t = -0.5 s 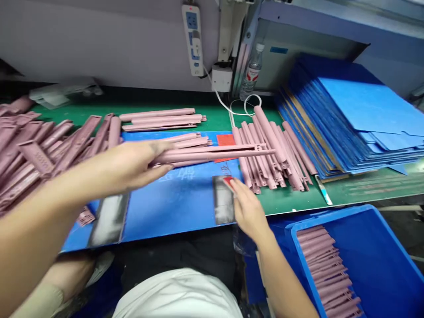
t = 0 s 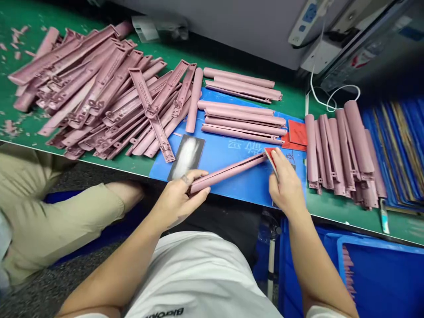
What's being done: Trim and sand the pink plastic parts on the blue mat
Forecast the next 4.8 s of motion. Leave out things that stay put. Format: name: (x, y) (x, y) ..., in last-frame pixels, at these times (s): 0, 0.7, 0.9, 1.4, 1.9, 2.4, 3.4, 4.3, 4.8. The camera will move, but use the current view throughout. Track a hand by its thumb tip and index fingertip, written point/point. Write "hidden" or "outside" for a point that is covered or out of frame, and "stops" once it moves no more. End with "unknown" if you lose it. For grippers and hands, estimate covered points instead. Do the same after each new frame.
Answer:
red sandpaper piece: (271, 158) (218, 183) (236, 168) (261, 150) (194, 190) (263, 151) (300, 172) (321, 182) (294, 173)
long pink plastic part: (229, 171) (231, 182) (228, 183) (223, 171) (223, 177) (227, 178) (245, 144) (238, 141) (238, 141)
long pink plastic part: (311, 151) (311, 151) (311, 151) (311, 151) (311, 151) (311, 151) (311, 151) (258, 168) (253, 195)
left hand: (207, 189)/(209, 175) (206, 197)/(213, 187) (206, 200)/(211, 188) (198, 188)/(199, 173) (199, 199)/(204, 185) (202, 198)/(202, 185) (251, 144)/(240, 139) (240, 166)/(244, 153) (232, 205)/(240, 198)
right hand: (275, 172)/(271, 149) (245, 188)/(229, 168) (255, 178)/(242, 157) (264, 171)/(256, 146) (227, 196)/(204, 175) (265, 171)/(256, 150) (299, 191)/(315, 169) (316, 199)/(328, 176) (279, 199)/(276, 171)

